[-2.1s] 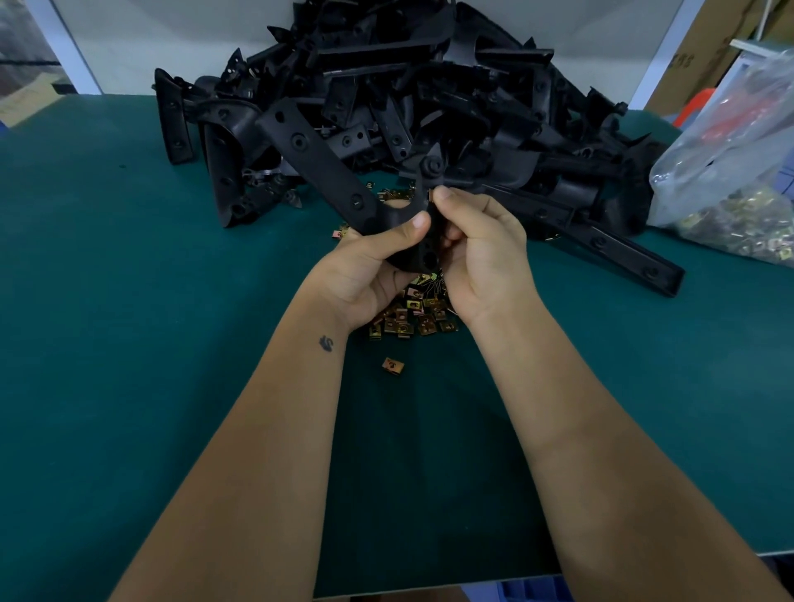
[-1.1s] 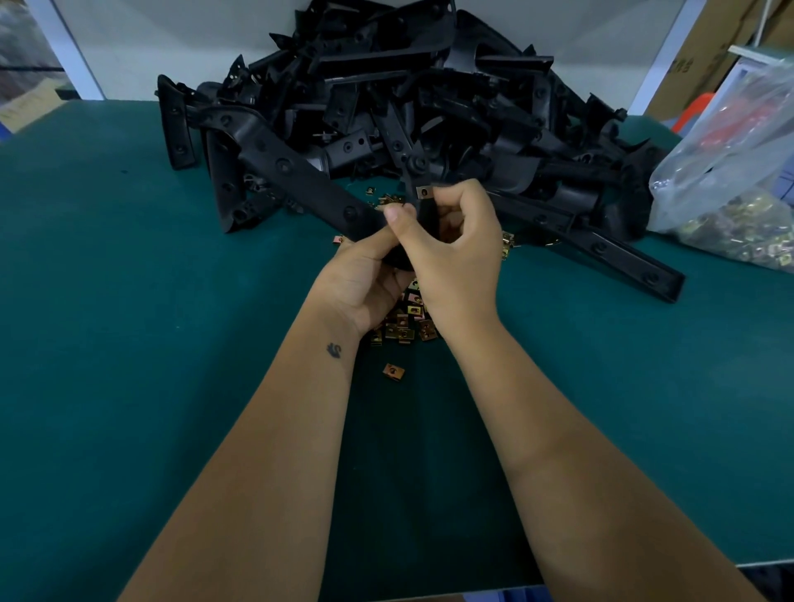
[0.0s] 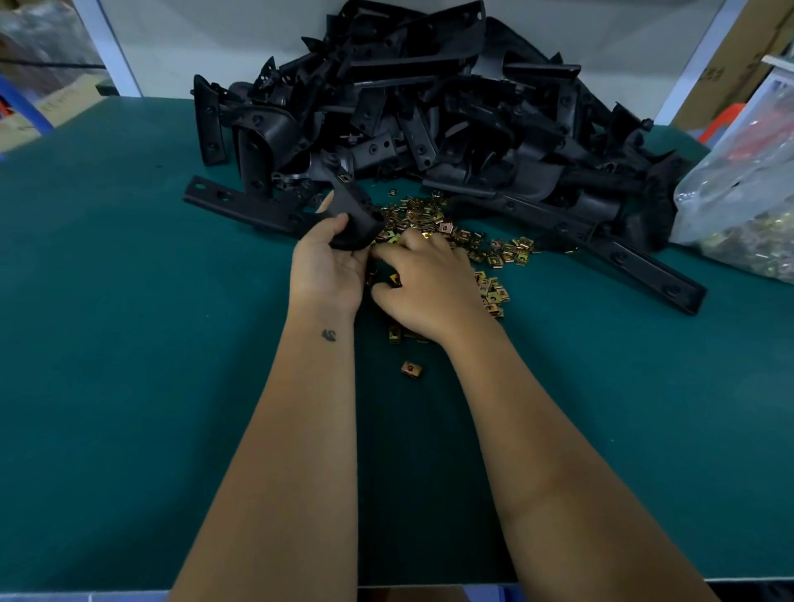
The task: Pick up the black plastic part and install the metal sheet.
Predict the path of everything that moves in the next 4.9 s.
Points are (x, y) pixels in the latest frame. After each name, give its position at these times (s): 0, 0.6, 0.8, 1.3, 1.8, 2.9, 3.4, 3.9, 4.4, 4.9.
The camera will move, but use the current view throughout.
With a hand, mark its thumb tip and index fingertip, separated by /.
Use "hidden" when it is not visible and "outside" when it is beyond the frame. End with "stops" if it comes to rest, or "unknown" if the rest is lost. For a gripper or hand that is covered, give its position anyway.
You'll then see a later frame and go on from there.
black L-shaped plastic part: (298, 220) (287, 222) (286, 222) (281, 211) (330, 201) (331, 202) (327, 203) (329, 201) stops
small brass metal clip: (346, 177) (339, 179) (339, 181) (333, 173) (390, 183) (392, 181) (387, 178) (389, 176) (393, 175) (395, 168)
small brass metal clip: hidden hidden hidden hidden (409, 225) (415, 217) (408, 214) (410, 216) (410, 215) (412, 208)
left hand: (347, 222)/(344, 196) (338, 227)/(333, 197) (334, 229)/(330, 198) (324, 218)/(303, 184) (368, 201)/(363, 198) (376, 211)/(362, 191) (374, 212)/(359, 190) (375, 211)/(360, 188) (381, 210)/(368, 187) (387, 208)/(365, 175)
right hand: (373, 281)/(369, 249) (385, 270)/(377, 261) (370, 276)/(363, 265) (356, 285)/(355, 274) (413, 230)/(413, 219) (418, 226)/(417, 206) (413, 228)/(414, 210) (417, 222)/(415, 208) stops

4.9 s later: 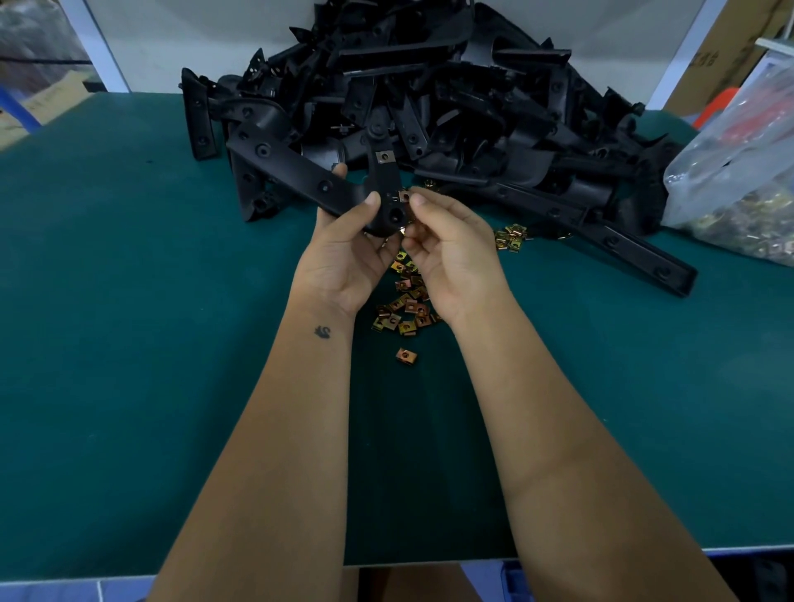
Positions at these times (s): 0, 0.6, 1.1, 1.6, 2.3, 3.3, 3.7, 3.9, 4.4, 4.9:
black L-shaped plastic part: (325, 187) (325, 192) (322, 190) (313, 189) (305, 187) (320, 206) (328, 202) (333, 204) (325, 199) (352, 196)
small brass metal clip: (386, 156) (384, 158) (384, 158) (377, 156) (365, 149) (359, 150) (394, 175) (400, 179) (402, 182) (400, 132)
small brass metal clip: (403, 196) (405, 197) (396, 199) (388, 197) (377, 190) (386, 189) (403, 220) (411, 224) (420, 194) (430, 164)
left hand: (378, 197)/(355, 164) (382, 199)/(372, 177) (384, 198)/(370, 177) (375, 199)/(365, 179) (366, 197)/(365, 184) (372, 203)/(394, 192) (383, 218)/(385, 198) (389, 223)/(404, 203) (379, 199)/(385, 196) (369, 173)/(405, 175)
right hand: (408, 206)/(409, 194) (391, 218)/(409, 194) (390, 214)/(399, 195) (388, 213)/(393, 198) (381, 207)/(382, 190) (377, 196)/(396, 201) (363, 197)/(402, 166) (373, 189)/(409, 170) (388, 190)/(402, 191) (381, 206)/(380, 192)

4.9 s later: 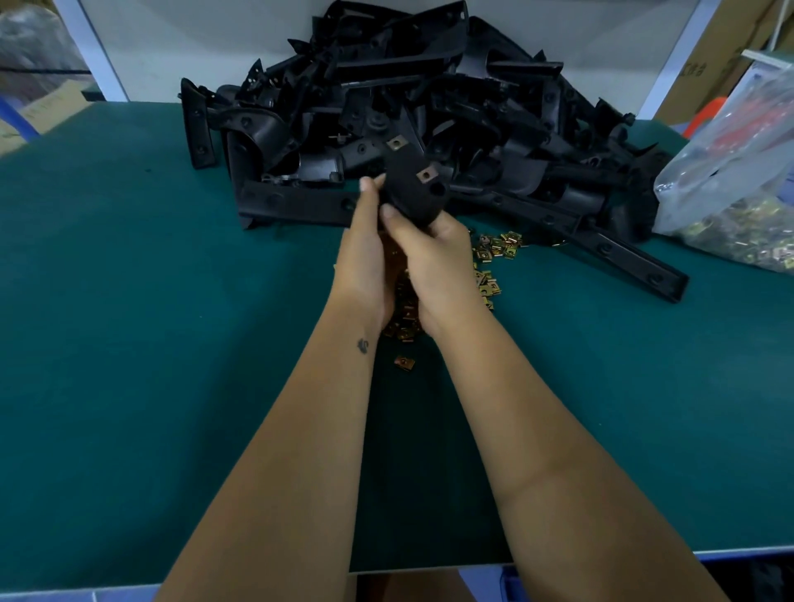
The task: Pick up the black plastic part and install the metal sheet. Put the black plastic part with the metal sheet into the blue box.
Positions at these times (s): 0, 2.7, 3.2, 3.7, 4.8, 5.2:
black L-shaped plastic part: (509, 207) (509, 207) (509, 207) (518, 209) (382, 171) (451, 213)
left hand: (367, 183)/(402, 184) (653, 250)/(690, 269) (387, 233)/(411, 224) (404, 227)/(427, 224) (400, 206)/(386, 190) (415, 241)/(439, 223)

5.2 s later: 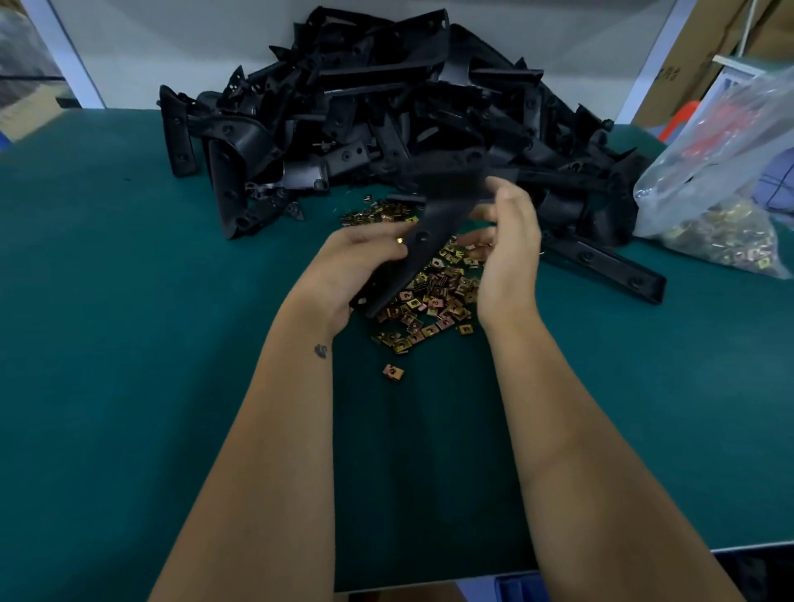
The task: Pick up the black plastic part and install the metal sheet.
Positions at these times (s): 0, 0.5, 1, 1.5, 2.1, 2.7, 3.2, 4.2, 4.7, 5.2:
black L-shaped plastic part: (437, 221) (404, 197) (298, 197) (300, 201) (306, 194) (336, 192) (349, 198) (366, 195) (376, 194) (374, 191)
small brass metal clip: hidden hidden hidden hidden (403, 265) (424, 223) (428, 213) (432, 208) hidden hidden
left hand: (402, 249)/(425, 231) (306, 181)/(348, 169) (330, 215)/(338, 206) (333, 223)/(342, 219) (333, 225)/(338, 211) (362, 221)/(365, 208) (385, 205)/(385, 211) (413, 219)/(398, 205) (431, 227)/(405, 209) (431, 225)/(405, 207)
right hand: (496, 191)/(474, 184) (467, 204)/(464, 207) (500, 213)/(485, 208) (373, 270)/(394, 235) (405, 265)/(401, 257) (425, 232)/(423, 211) (428, 225)/(421, 209) (433, 219)/(433, 205) (438, 214)/(437, 213) (438, 214)/(437, 214)

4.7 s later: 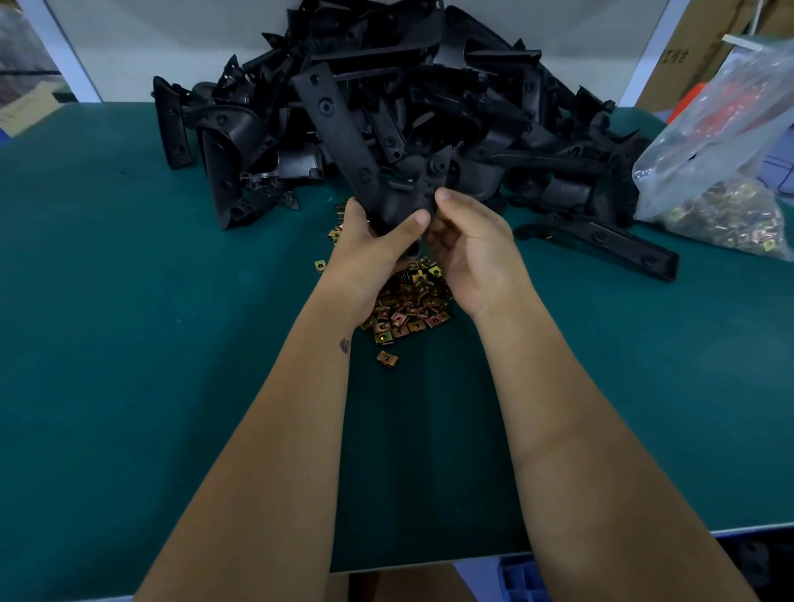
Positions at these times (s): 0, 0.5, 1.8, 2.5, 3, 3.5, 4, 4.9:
black L-shaped plastic part: (367, 179) (365, 176) (359, 182) (363, 180) (365, 177) (368, 178) (366, 176) (317, 181)
small brass metal clip: hidden hidden (432, 190) (434, 193) (441, 195) (438, 195) (434, 198) (372, 164)
left hand: (424, 212)/(399, 195) (424, 210)/(398, 193) (408, 206)/(397, 199) (413, 208)/(403, 197) (414, 210)/(399, 196) (417, 211)/(400, 197) (423, 208)/(397, 194) (370, 191)/(358, 204)
right hand: (431, 199)/(430, 198) (431, 199)/(430, 198) (434, 201)/(434, 191) (435, 202)/(443, 178) (447, 200)/(451, 175) (438, 200)/(447, 173) (436, 203)/(445, 176) (442, 259)/(443, 262)

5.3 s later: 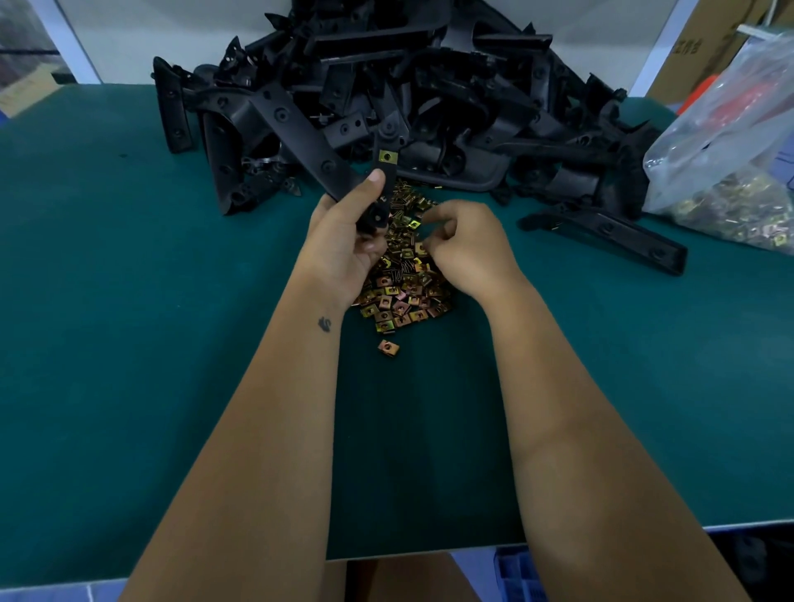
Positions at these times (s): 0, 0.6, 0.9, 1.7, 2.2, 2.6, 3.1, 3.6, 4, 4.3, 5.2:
black L-shaped plastic part: (329, 169) (330, 168) (328, 169) (316, 161) (319, 161) (317, 160) (319, 172) (325, 166) (322, 164) (325, 163) (353, 159)
small brass metal clip: (388, 156) (388, 156) (384, 154) (378, 158) (379, 162) (384, 164) (375, 154) (384, 149) (382, 148) (386, 150) (419, 164)
small brass metal clip: (422, 246) (417, 200) (415, 194) (406, 199) (425, 199) (430, 184) (425, 182) (396, 193) (394, 197) (390, 193) hidden
left hand: (383, 181)/(365, 196) (383, 180)/(367, 189) (378, 174)/(370, 181) (405, 208)/(364, 181) (401, 213)/(361, 185) (407, 200)/(357, 186) (362, 157)/(361, 193) (351, 166)/(369, 193) (349, 166)/(365, 191) (353, 165)/(367, 191) (381, 166)/(388, 181)
right hand: (432, 238)/(418, 218) (415, 216)/(413, 189) (416, 206)/(411, 191) (412, 205)/(405, 192) (430, 203)/(426, 198) (436, 194)/(432, 186) (430, 188)/(429, 186) (402, 196)/(395, 196) (398, 199)/(396, 199) (396, 198)/(395, 201) (397, 203)/(405, 216)

